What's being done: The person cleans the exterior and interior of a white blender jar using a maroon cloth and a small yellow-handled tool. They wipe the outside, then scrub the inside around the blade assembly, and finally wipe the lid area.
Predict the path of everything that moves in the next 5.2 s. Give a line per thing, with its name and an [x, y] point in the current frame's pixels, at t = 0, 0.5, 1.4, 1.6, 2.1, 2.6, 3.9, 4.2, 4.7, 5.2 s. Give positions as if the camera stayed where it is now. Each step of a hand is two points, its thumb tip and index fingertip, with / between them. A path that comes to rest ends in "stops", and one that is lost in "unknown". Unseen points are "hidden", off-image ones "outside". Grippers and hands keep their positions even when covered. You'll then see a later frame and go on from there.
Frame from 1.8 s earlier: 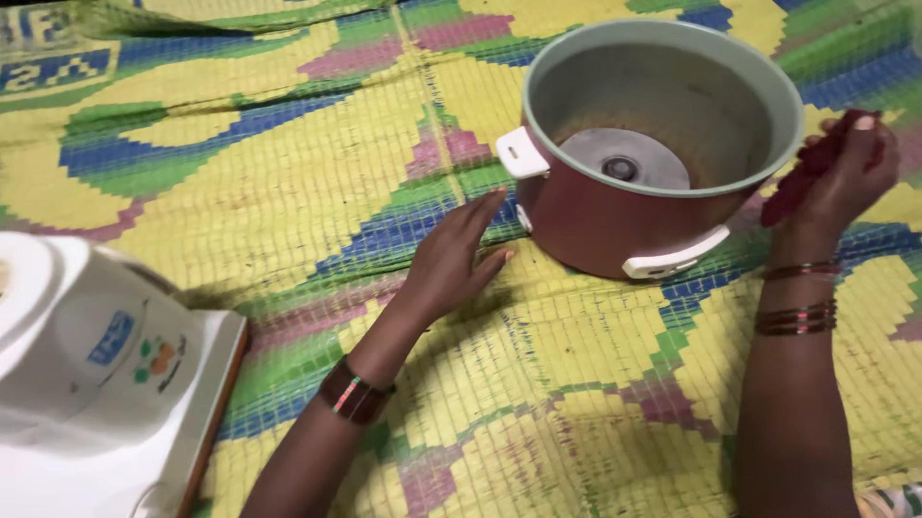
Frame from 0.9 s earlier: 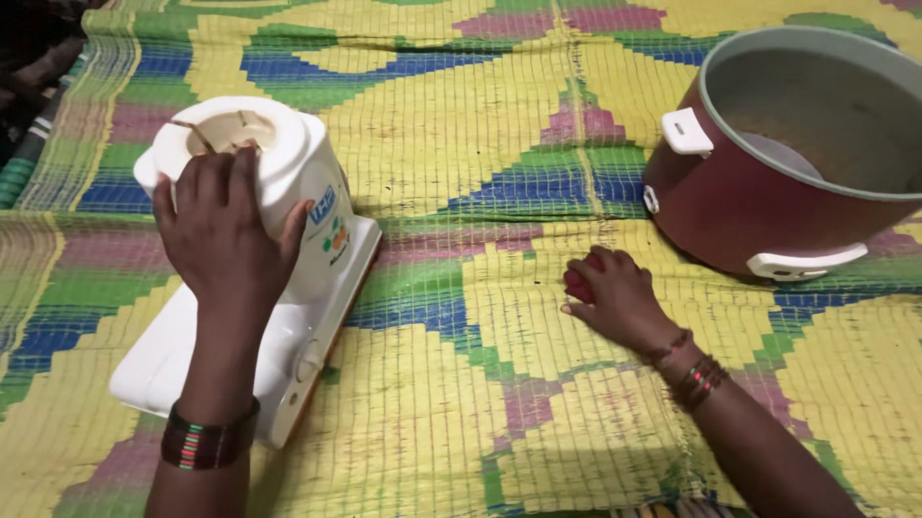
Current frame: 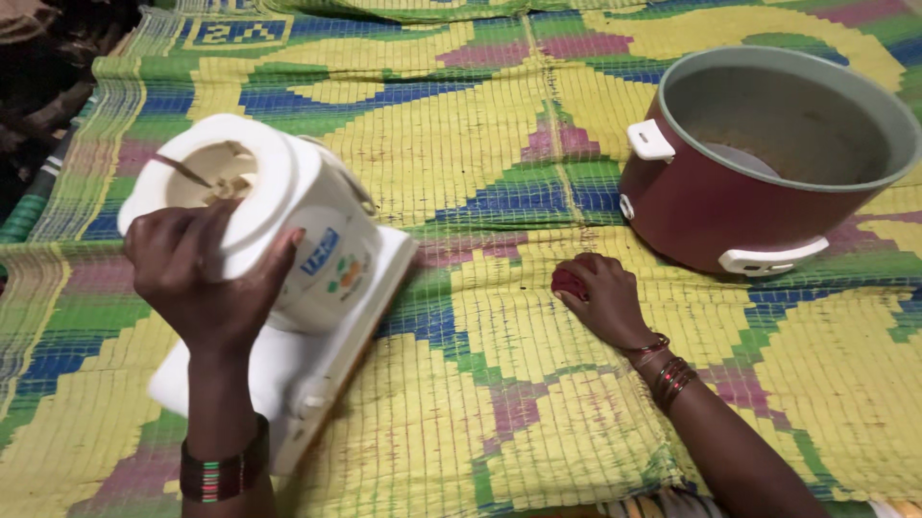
white blender base: [281, 281] [459, 310] [474, 298] [479, 306] [477, 311] [477, 315] [476, 310] [461, 316] [478, 306] [479, 296]
maroon cloth: [571, 281] [575, 277] [577, 275] [587, 269] [582, 277] [595, 291] [601, 285] [648, 282] [618, 331] [632, 277]
white power cord with plug: hidden hidden hidden hidden hidden hidden hidden [584, 290] [578, 299] [596, 208]
left hand: [287, 235]/[232, 209] [488, 272]/[454, 222] [504, 238]/[456, 182] [499, 255]/[467, 207] [503, 296]/[475, 248] [518, 339]/[497, 285] [514, 339]/[494, 283] [503, 331]/[484, 277] [504, 320]/[477, 266] [508, 319]/[482, 268]
right hand: [557, 297]/[561, 267] [565, 290]/[567, 261] [562, 289]/[563, 266] [574, 279]/[574, 261] [570, 246]/[559, 229] [571, 266]/[554, 243] [580, 260]/[566, 236] [651, 235]/[635, 233] [582, 306]/[566, 287] [616, 240]/[608, 248]

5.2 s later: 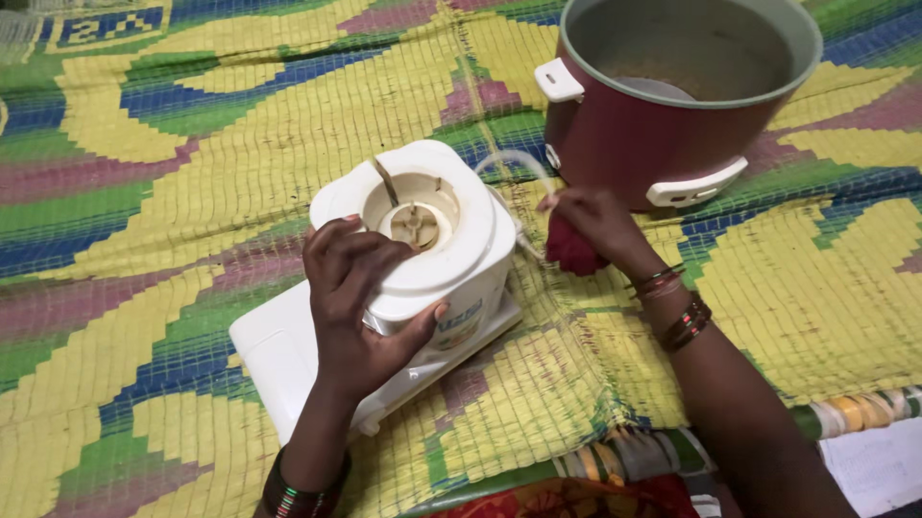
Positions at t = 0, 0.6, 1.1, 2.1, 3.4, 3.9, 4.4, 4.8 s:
maroon cloth: [573, 245] [674, 243] [565, 324] [564, 312] [677, 266] [544, 324] [587, 297] [650, 266]
white power cord with plug: [530, 180] [625, 220] [611, 227] [621, 236] [618, 265] [615, 253] [617, 224] [620, 239]
right hand: [553, 210]/[548, 219] [662, 201]/[661, 186] [520, 298]/[518, 277] [532, 275]/[526, 255] [668, 232]/[689, 229] [511, 304]/[509, 262] [552, 267]/[550, 263] [639, 220]/[661, 231]

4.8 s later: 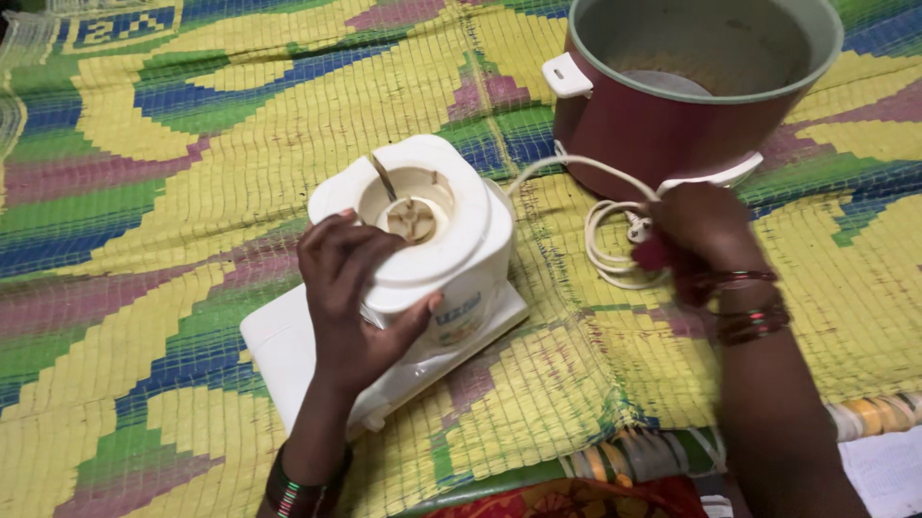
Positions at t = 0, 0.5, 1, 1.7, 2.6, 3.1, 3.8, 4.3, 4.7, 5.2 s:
maroon cloth: [655, 255] [669, 203] [502, 195] [499, 187] [514, 234] [527, 241] [527, 224] [530, 228] [511, 200] [513, 205]
left hand: [440, 296]/[401, 248] [433, 287]/[393, 241] [429, 283]/[389, 237] [424, 277]/[386, 231] [439, 283]/[401, 234] [447, 292]/[412, 242] [442, 293]/[405, 244] [450, 300]/[414, 249] [444, 291]/[409, 238] [438, 290]/[401, 240]
right hand: [644, 208]/[667, 219] [670, 151]/[678, 154] [528, 150]/[510, 153] [493, 211]/[491, 164] [504, 251]/[493, 207] [501, 218]/[486, 200] [443, 171]/[447, 165] [486, 190]/[480, 171] [509, 213]/[493, 190] [527, 254]/[520, 240]

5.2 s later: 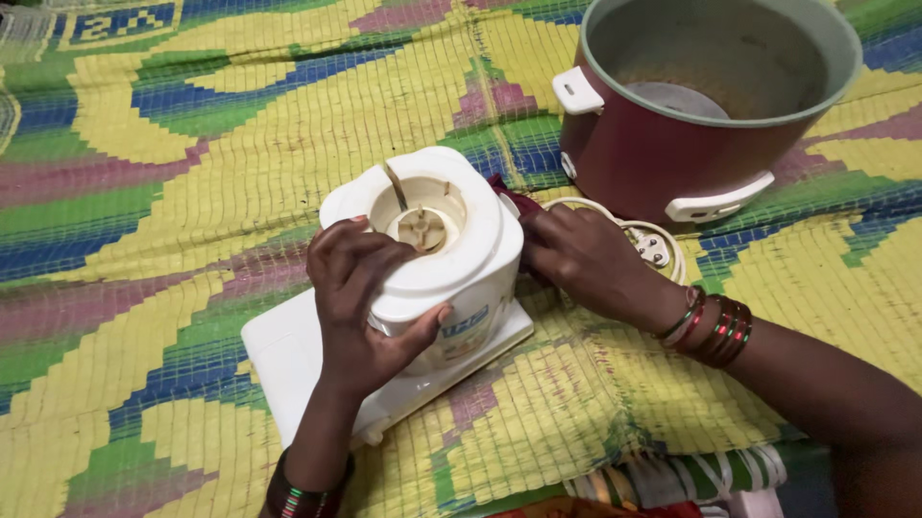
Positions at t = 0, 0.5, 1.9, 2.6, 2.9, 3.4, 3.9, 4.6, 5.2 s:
maroon cloth: [524, 216] [517, 204] [531, 246] [504, 201] [495, 194] [510, 204] [535, 226] [520, 231] [535, 265]
left hand: [447, 304]/[411, 253] [447, 305]/[413, 254] [431, 291]/[394, 243] [426, 286]/[388, 235] [428, 283]/[391, 235] [439, 291]/[400, 240] [434, 288]/[398, 239] [445, 290]/[405, 238] [429, 284]/[393, 236]
right hand: [537, 266]/[530, 252] [512, 214]/[504, 194] [566, 297]/[566, 290] [512, 214]/[496, 192] [510, 218]/[496, 192] [518, 235]/[501, 208] [558, 228]/[538, 203] [513, 222]/[501, 206] [537, 296]/[530, 270]

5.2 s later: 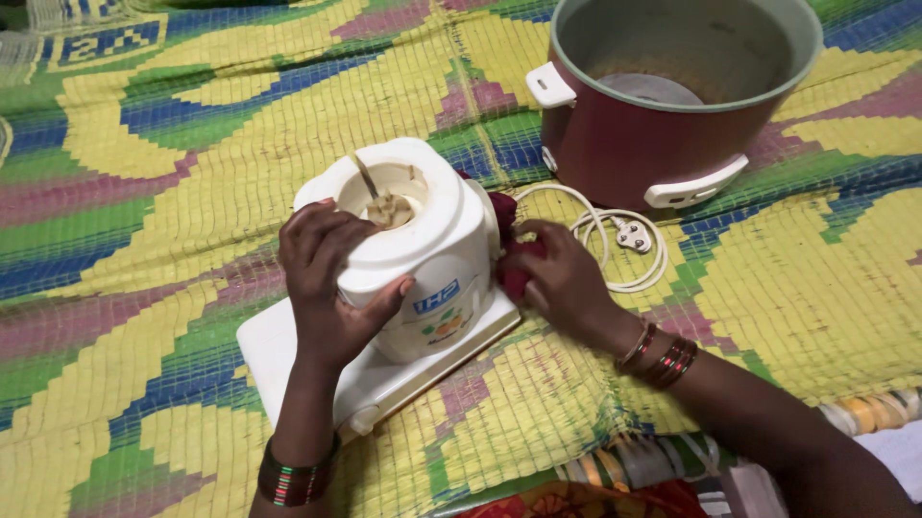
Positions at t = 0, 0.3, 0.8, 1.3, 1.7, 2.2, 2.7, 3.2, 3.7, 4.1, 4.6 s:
white blender base: [399, 283] [398, 286] [398, 283] [396, 288] [396, 296] [395, 303] [386, 321] [408, 323] stops
maroon cloth: [516, 256] [516, 223] [484, 190] [493, 199] [503, 229] [504, 229] [508, 241] [548, 242] [534, 235] [510, 241] [517, 247]
left hand: [410, 277]/[372, 232] [407, 278]/[368, 234] [409, 275]/[369, 232] [421, 293]/[380, 245] [416, 292]/[377, 244] [406, 297]/[365, 249] [352, 343]/[312, 280] [399, 329]/[363, 277] [403, 326]/[372, 275] stops
right hand: [519, 287]/[511, 261] [509, 196]/[519, 183] [465, 194]/[483, 170] [473, 207]/[491, 190] [485, 253]/[500, 231] [490, 269]/[485, 236] [486, 301]/[495, 272] [539, 255]/[550, 213] [537, 226]/[538, 194] [509, 269]/[492, 236] [503, 254]/[485, 227]

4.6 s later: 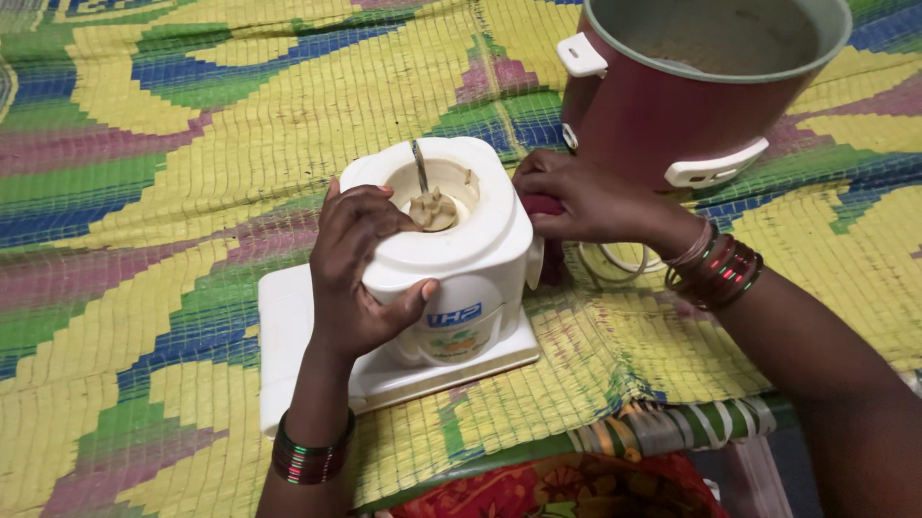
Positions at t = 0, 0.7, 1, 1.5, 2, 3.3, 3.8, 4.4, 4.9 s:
maroon cloth: [543, 219] [552, 257] [564, 246] [561, 249] [566, 251] [564, 253] [561, 243] [552, 238] [551, 253]
right hand: [530, 224]/[512, 197] [520, 228]/[514, 199] [521, 233]/[515, 210] [518, 233]/[525, 221] [519, 227]/[539, 242] [518, 217]/[533, 232] [511, 200]/[513, 196] [495, 204]/[483, 204] [513, 201]/[513, 191]

